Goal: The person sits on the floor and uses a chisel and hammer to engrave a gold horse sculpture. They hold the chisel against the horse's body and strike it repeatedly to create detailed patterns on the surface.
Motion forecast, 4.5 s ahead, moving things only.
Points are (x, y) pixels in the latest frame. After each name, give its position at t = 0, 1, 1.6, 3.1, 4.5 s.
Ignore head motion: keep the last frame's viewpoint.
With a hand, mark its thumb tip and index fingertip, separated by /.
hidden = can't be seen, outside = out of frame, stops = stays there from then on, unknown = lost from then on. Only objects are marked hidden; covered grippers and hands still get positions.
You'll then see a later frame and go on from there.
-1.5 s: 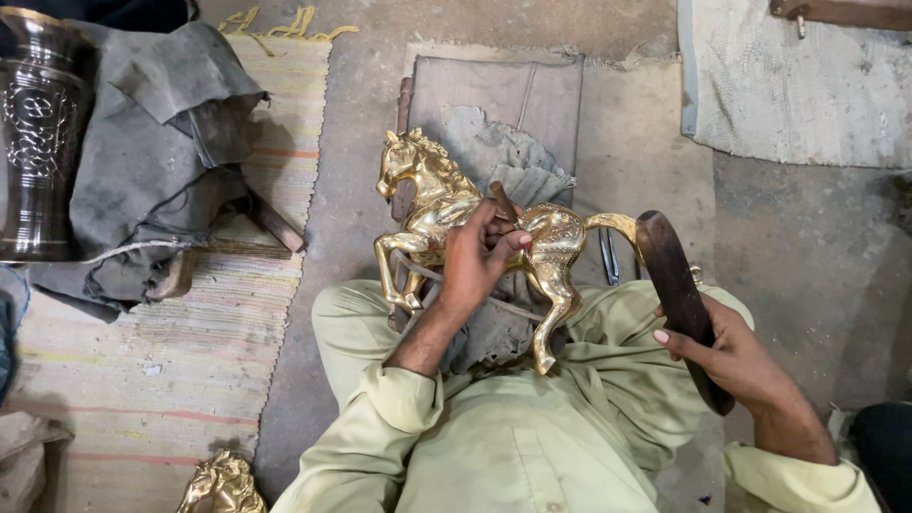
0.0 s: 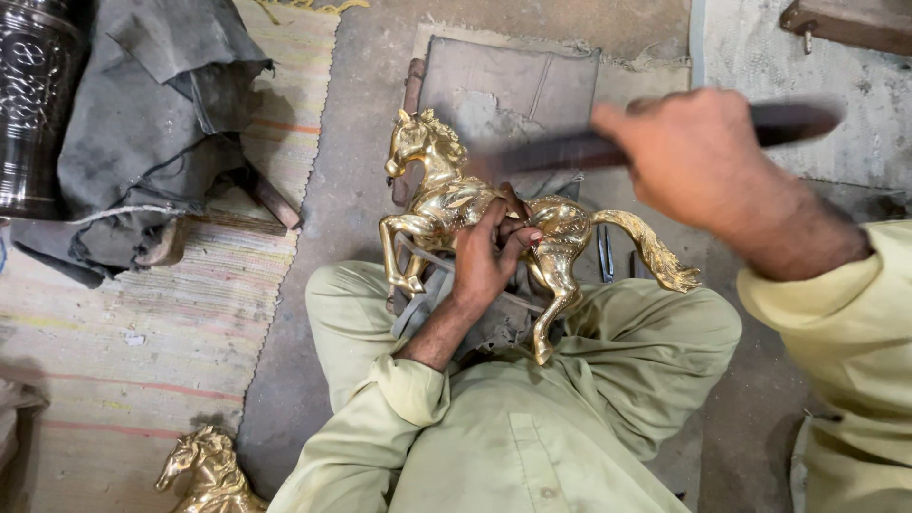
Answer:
dark wooden mallet bar: (658, 140) (675, 162) (684, 171) (696, 191) (725, 202)
small engraving chisel: (513, 207) (538, 210) (536, 212) (551, 227) (551, 242)
left hand: (533, 231)/(517, 215) (545, 240)/(537, 217) (544, 244)/(535, 219) (555, 250)/(543, 223) (558, 265)/(550, 237)
right hand: (624, 145)/(594, 120) (654, 175)/(643, 137) (676, 186)/(663, 154) (687, 206)/(678, 179) (704, 211)/(697, 187)

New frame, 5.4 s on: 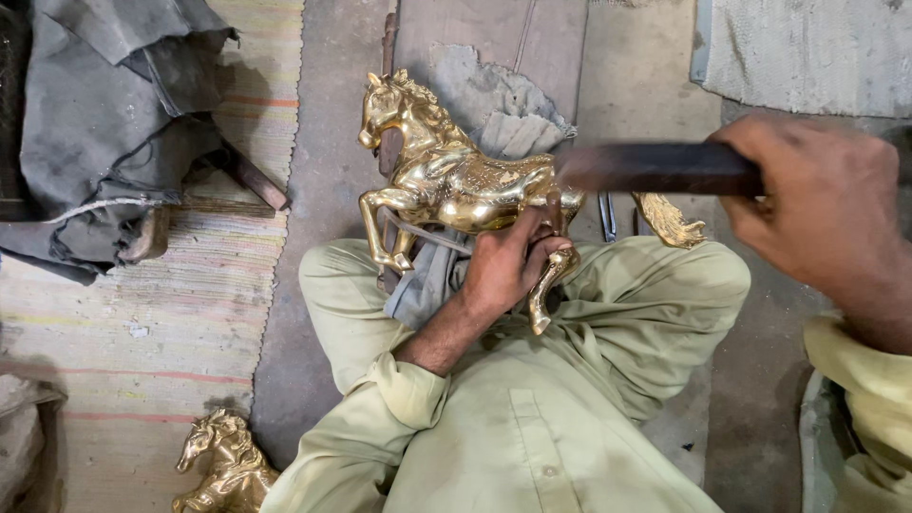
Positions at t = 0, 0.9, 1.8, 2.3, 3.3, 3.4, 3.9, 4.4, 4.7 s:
dark wooden mallet bar: (741, 170) (737, 194) (686, 207) (677, 67) (705, 88) (692, 95) (723, 124) (712, 133) (706, 109)
small engraving chisel: (554, 215) (561, 227) (515, 156) (513, 158) (523, 167) (525, 169) (528, 164) (511, 161) (520, 171)
left hand: (562, 243)/(552, 216) (568, 248)/(558, 225) (534, 184)/(521, 158) (525, 179)/(513, 157) (527, 185)/(517, 158) (526, 187)/(517, 159) (521, 185)/(521, 163) (516, 182)/(512, 154) (515, 185)/(515, 164)
right hand: (728, 182)/(724, 158) (743, 211)/(733, 173) (661, 245)/(684, 219) (644, 79)/(609, 48) (684, 106)/(665, 74) (682, 121)/(669, 80) (708, 153)/(698, 109) (689, 155)/(678, 113) (688, 128)/(663, 88)

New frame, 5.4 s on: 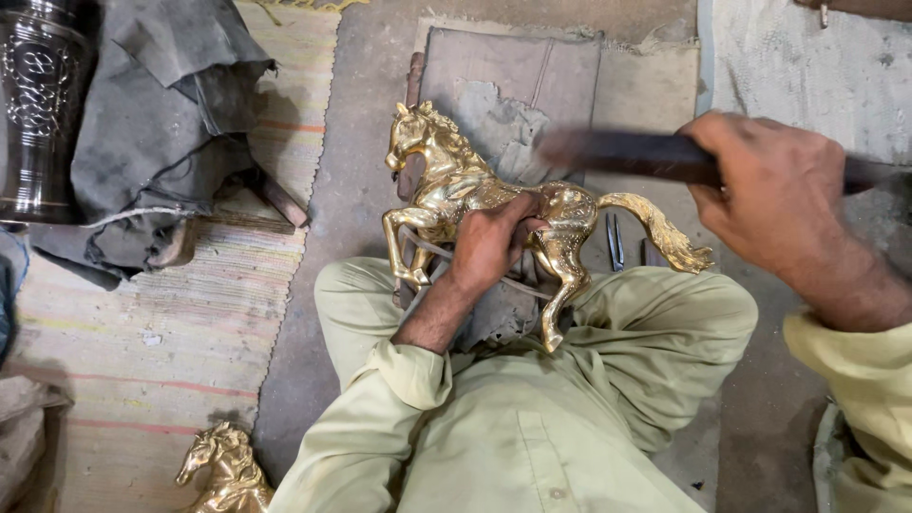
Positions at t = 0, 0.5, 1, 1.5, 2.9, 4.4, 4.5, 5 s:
dark wooden mallet bar: (720, 162) (693, 162) (721, 196) (717, 203) (698, 186) (687, 191) (692, 217) (683, 210)
small engraving chisel: (542, 205) (534, 213) (538, 210) (535, 213) (537, 216) (538, 222) (535, 215) (528, 219)
left hand: (527, 226)/(538, 200) (536, 224)/(539, 205) (528, 226)/(539, 205) (515, 229)/(538, 200) (531, 233)/(536, 208) (520, 237)/(535, 209) (514, 238)/(528, 210) (495, 240)/(526, 212)
right hand: (692, 173)/(697, 146) (699, 182)/(710, 160) (706, 210)/(702, 183) (690, 199)/(706, 189) (677, 220)/(709, 205) (671, 217)/(697, 196) (674, 223)/(683, 203) (672, 224)/(683, 190)

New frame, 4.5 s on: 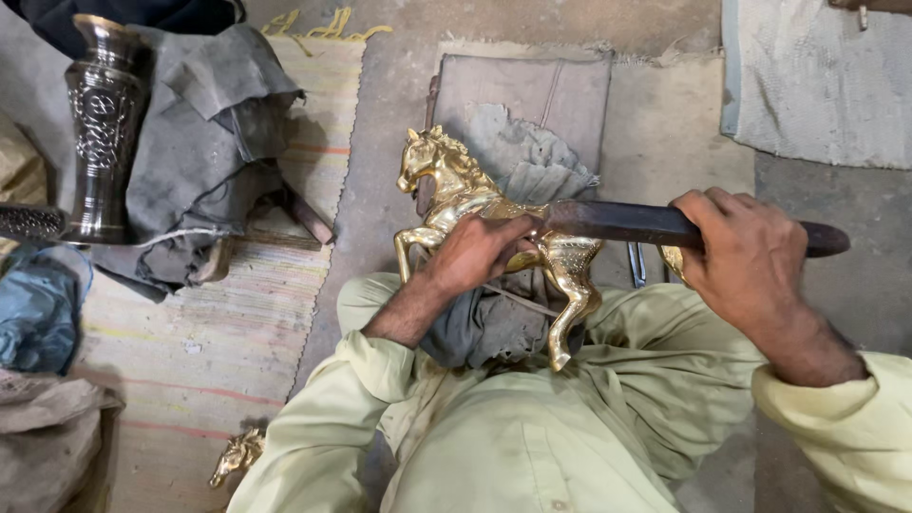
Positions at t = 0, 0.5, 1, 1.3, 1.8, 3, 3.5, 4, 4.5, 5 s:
dark wooden mallet bar: (694, 228) (681, 221) (670, 202) (687, 226) (674, 216) (662, 209) (671, 208) (691, 212) (647, 239) (713, 220)
small engraving chisel: (539, 229) (532, 233) (528, 233) (521, 234) (519, 234) (514, 229) (508, 236) (500, 227) (527, 209) (553, 224)
left hand: (519, 253)/(531, 225) (501, 255)/(528, 227) (499, 252)/(525, 225) (513, 250)/(521, 230) (503, 252)/(520, 228) (504, 255)/(516, 226) (487, 257)/(509, 225) (494, 241)/(498, 225) (536, 239)/(528, 217) (542, 243)/(548, 216)
right hand: (677, 234)/(683, 214) (671, 235)/(679, 201) (665, 233)/(683, 208) (670, 235)/(670, 210) (661, 229)/(667, 202) (642, 233)/(652, 195) (655, 218)/(644, 197) (666, 225)/(647, 201) (638, 292)/(640, 268) (695, 243)/(695, 195)

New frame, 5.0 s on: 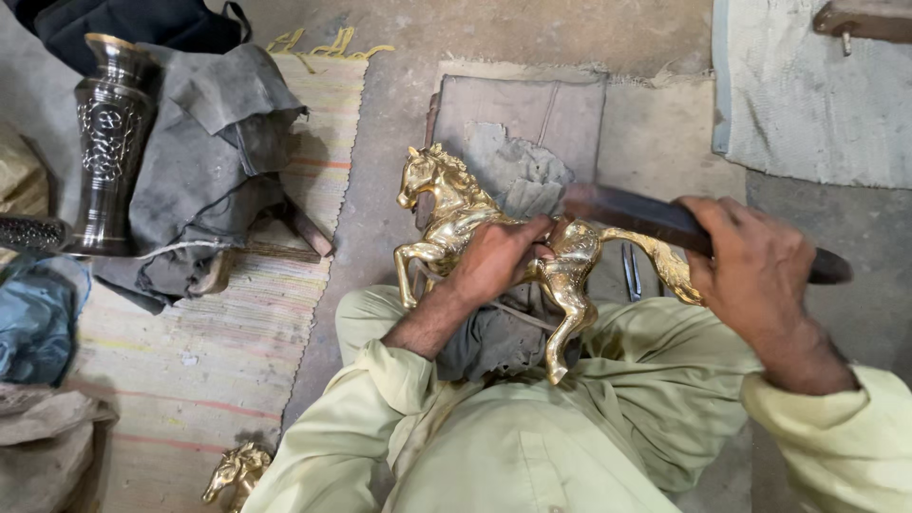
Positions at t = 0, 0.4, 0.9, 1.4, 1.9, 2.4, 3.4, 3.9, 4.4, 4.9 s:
dark wooden mallet bar: (705, 232) (707, 232) (694, 201) (697, 238) (689, 233) (679, 200) (692, 183) (677, 193) (660, 210) (658, 222)
small engraving chisel: (551, 235) (554, 234) (555, 234) (549, 231) (546, 234) (546, 232) (541, 233) (534, 236) (527, 241) (517, 242)
left hand: (541, 253)/(547, 228) (542, 254)/(549, 225) (542, 254)/(549, 224) (539, 259)/(546, 226) (535, 260)/(543, 225) (532, 256)/(540, 224) (504, 259)/(529, 235) (499, 262)/(528, 232) (502, 261)/(525, 236) (506, 261)/(519, 240)
right hand: (688, 254)/(688, 208) (696, 247)/(695, 212) (679, 232)/(709, 217) (686, 255)/(686, 223) (671, 245)/(687, 217) (659, 225)/(692, 209) (667, 226)/(691, 199) (656, 226)/(688, 212) (656, 233)/(677, 213) (658, 232)/(655, 205)

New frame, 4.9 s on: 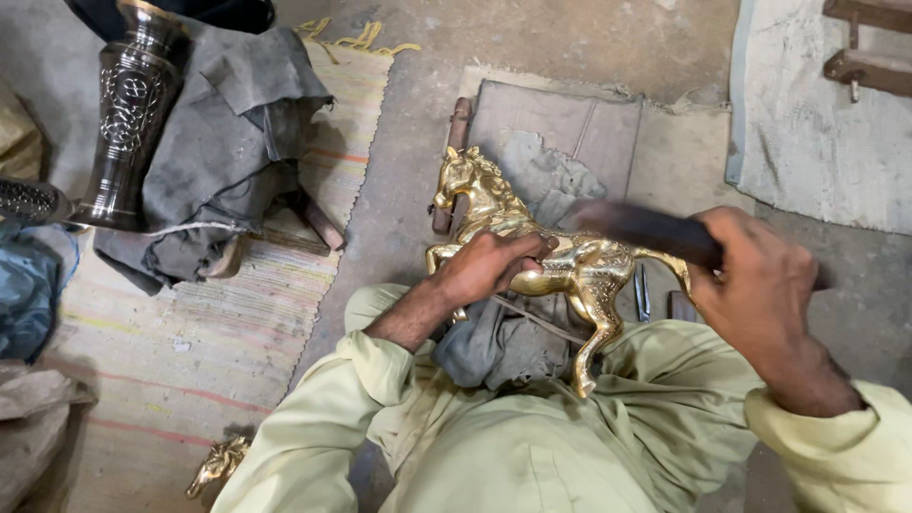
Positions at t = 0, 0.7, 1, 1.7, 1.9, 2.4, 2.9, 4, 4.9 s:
dark wooden mallet bar: (698, 244) (663, 279) (649, 318) (621, 255) (612, 221) (574, 176) (585, 182) (558, 161) (553, 146)
small engraving chisel: (546, 248) (458, 220) (402, 214) (445, 217) (448, 220) (449, 222) (453, 216) (450, 216) (445, 217)
left hand: (532, 266)/(549, 246) (488, 229)/(482, 205) (431, 244)/(421, 214) (458, 233)/(450, 206) (459, 237)/(453, 212) (455, 236)/(445, 213) (457, 235)/(447, 215) (456, 239)/(445, 220) (451, 243)/(441, 223)
right hand: (695, 254)/(699, 227) (652, 307)/(672, 292) (611, 331)/(622, 321) (609, 288)/(631, 263) (605, 247)/(586, 189) (578, 199)/(572, 161) (589, 201)/(566, 162) (570, 184)/(562, 150) (562, 170)/(557, 137)

